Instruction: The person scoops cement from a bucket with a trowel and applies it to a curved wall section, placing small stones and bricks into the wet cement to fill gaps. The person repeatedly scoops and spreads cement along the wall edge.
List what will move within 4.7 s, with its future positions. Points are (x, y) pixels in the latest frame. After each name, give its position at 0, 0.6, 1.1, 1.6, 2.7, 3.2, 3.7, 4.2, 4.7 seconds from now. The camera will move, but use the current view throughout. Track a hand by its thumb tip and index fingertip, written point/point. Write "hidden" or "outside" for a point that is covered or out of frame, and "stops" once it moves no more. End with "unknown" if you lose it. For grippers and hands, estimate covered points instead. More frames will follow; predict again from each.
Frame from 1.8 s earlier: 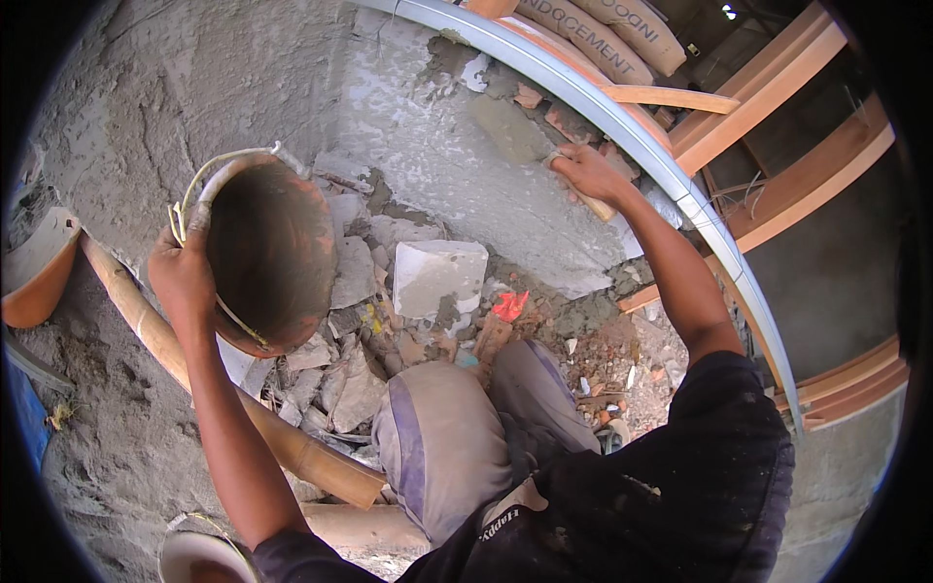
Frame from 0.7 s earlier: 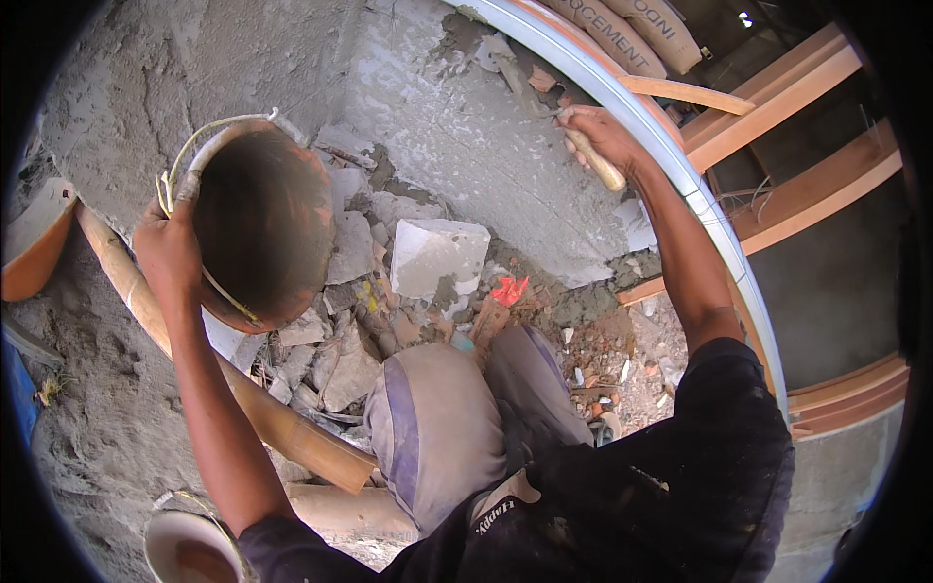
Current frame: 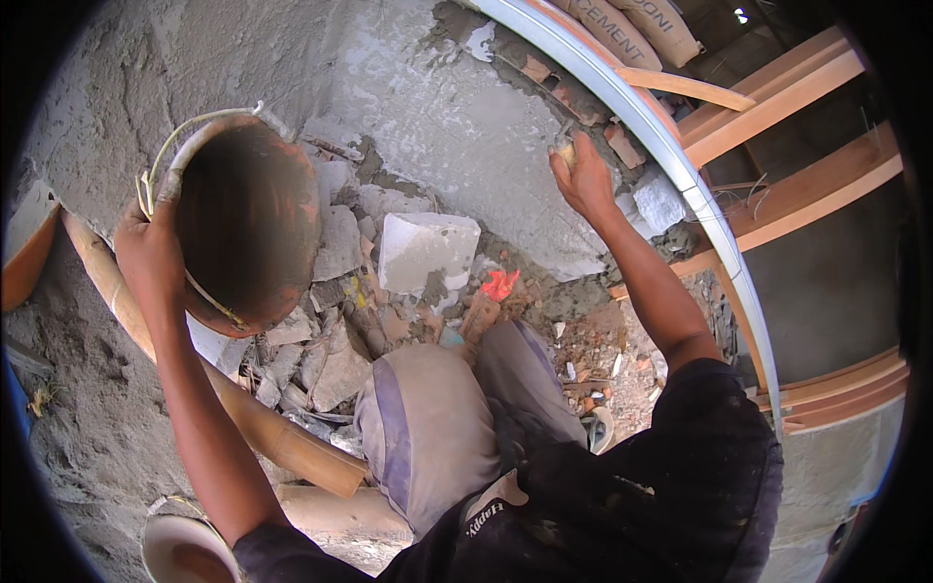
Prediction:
cement-stained orange bucket: (243, 223) (244, 220) (248, 221) (242, 223) (246, 235) (250, 239) (235, 243) (245, 224) (229, 239)
wooden-handled trowel: (542, 120) (525, 87) (522, 93) (523, 98) (532, 108) (547, 89) (517, 160) (288, 235) (235, 231)
right hand: (550, 155)/(569, 145) (513, 135)/(530, 133) (515, 138)/(531, 136) (520, 137)/(536, 135) (543, 134)/(536, 138) (572, 107)/(553, 115) (542, 207)/(531, 204) (326, 266)/(323, 239) (282, 253)/(273, 234)

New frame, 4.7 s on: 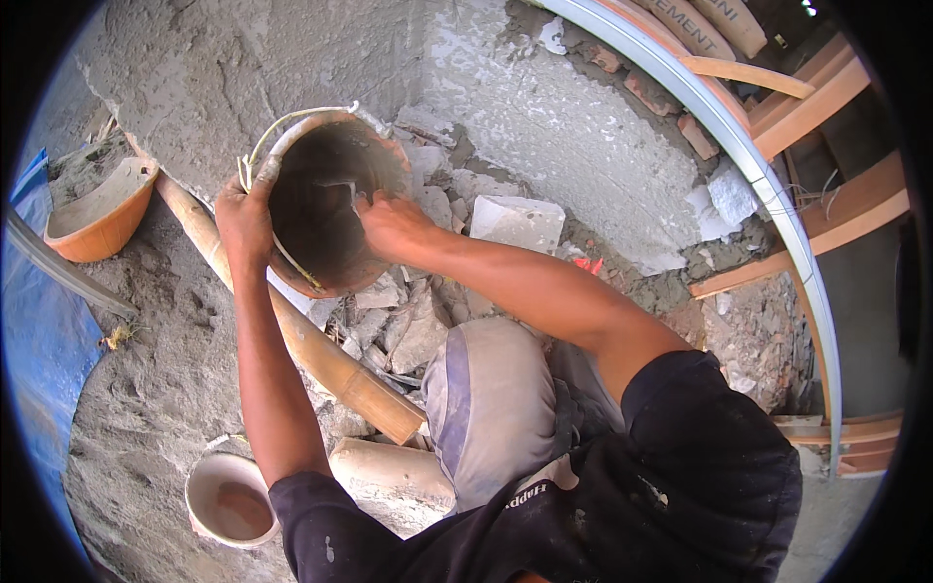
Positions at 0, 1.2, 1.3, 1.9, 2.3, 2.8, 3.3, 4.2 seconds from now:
cement-stained orange bucket: (332, 204) (350, 188) (352, 188) (346, 194) (345, 185) (473, 213) (530, 371) outside
wooden-handled trowel: (338, 200) (601, 242) (619, 206) (629, 252) (656, 305) (697, 373) (773, 446) hidden
left hand: (273, 166)/(274, 164) (282, 143)/(279, 153) (283, 144)/(281, 154) (289, 149)/(281, 154) (293, 131)/(270, 148) (402, 150)/(381, 175) (375, 432)/(358, 425) outside
right hand: (381, 221)/(373, 204) (642, 246)/(625, 252) (654, 223)/(635, 229) (655, 299)/(655, 277) (673, 338)/(671, 323) (718, 400)/(711, 387) (774, 478)/(777, 470) (820, 362)/(812, 354)

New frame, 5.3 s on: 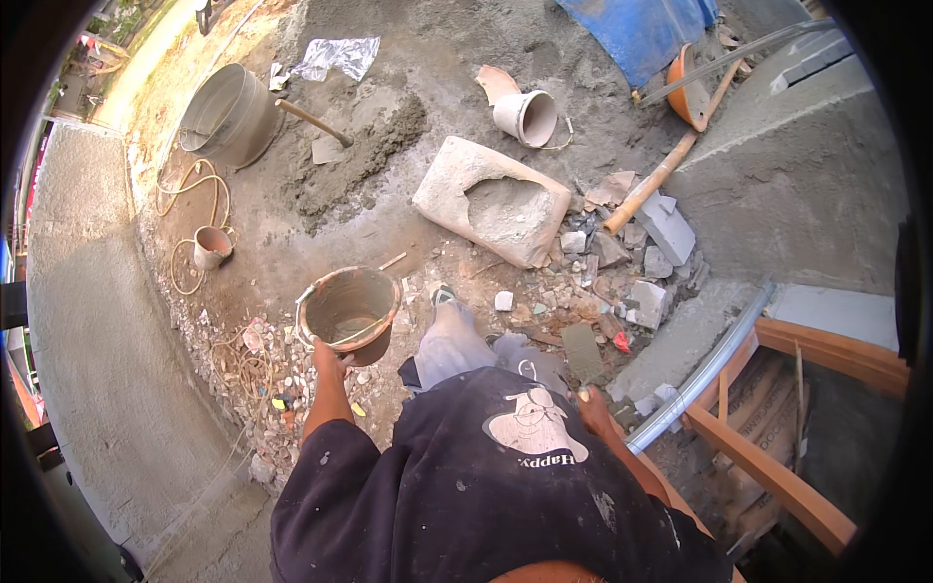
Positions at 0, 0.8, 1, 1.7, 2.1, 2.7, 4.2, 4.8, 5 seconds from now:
cement-stained orange bucket: (350, 313) (288, 322) (278, 302) (225, 259) (230, 262) (258, 231) (261, 217) stops
wooden-handled trowel: (582, 364) (409, 223) (411, 189) (313, 217) (294, 193) (361, 198) (381, 204) (381, 204) (392, 205)
hoe with long wooden handle: (324, 130) (324, 130) (324, 130) (324, 130) (324, 130) (324, 130) (346, 97) (344, 106) (344, 106)
left hand: (317, 336)/(326, 339) (266, 358)/(278, 362) (252, 340)/(265, 344) (204, 285)/(217, 290) (208, 282)/(219, 290) (235, 245)/(241, 250) (243, 231)/(246, 236) (239, 228)/(241, 232) (236, 227)/(237, 231)
right hand: (571, 398)/(581, 396) (440, 262)/(450, 252) (429, 222)/(445, 215) (331, 220)/(334, 216) (305, 223)/(318, 219) (363, 214)/(372, 218) (339, 65)/(348, 60) (369, 156)/(387, 154) (380, 220)/(401, 223)

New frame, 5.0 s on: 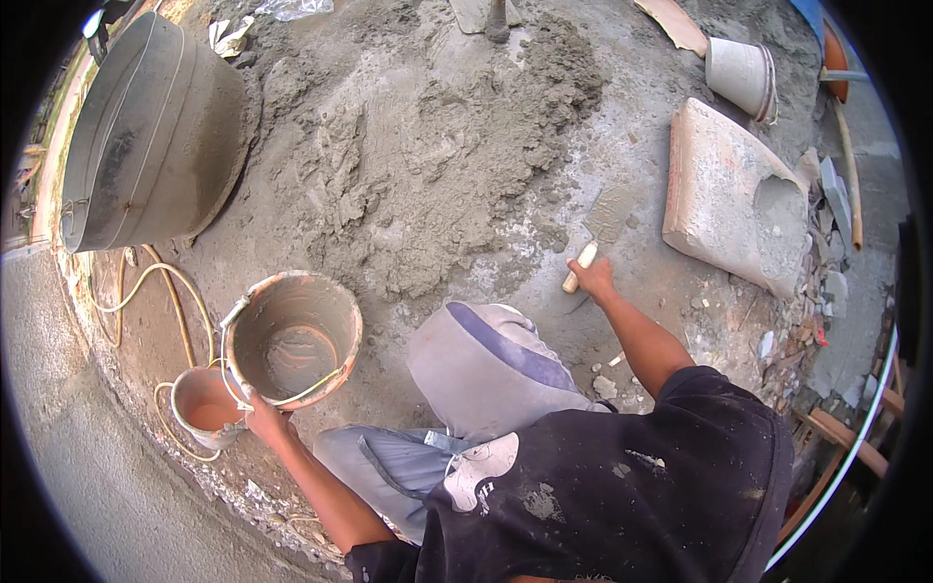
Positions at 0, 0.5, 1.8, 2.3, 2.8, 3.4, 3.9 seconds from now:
cement-stained orange bucket: (294, 340) (316, 341) (325, 319) (326, 313) (323, 316) (318, 315) (313, 312)
wooden-handled trowel: (599, 232) (541, 117) (357, 324) (470, 103) (353, 285) (373, 105) (355, 269)
left hand: (253, 389)/(257, 386) (269, 374)/(273, 373) (278, 328)/(290, 334) (274, 328)/(291, 332) (272, 331)/(283, 332) (266, 325)/(281, 327) (258, 315)/(272, 322)
right hand: (567, 261)/(599, 256) (552, 162)/(565, 162) (414, 325)/(404, 303) (480, 135)/(494, 128) (411, 306)/(402, 285) (401, 130)/(412, 113) (410, 285)/(400, 265)

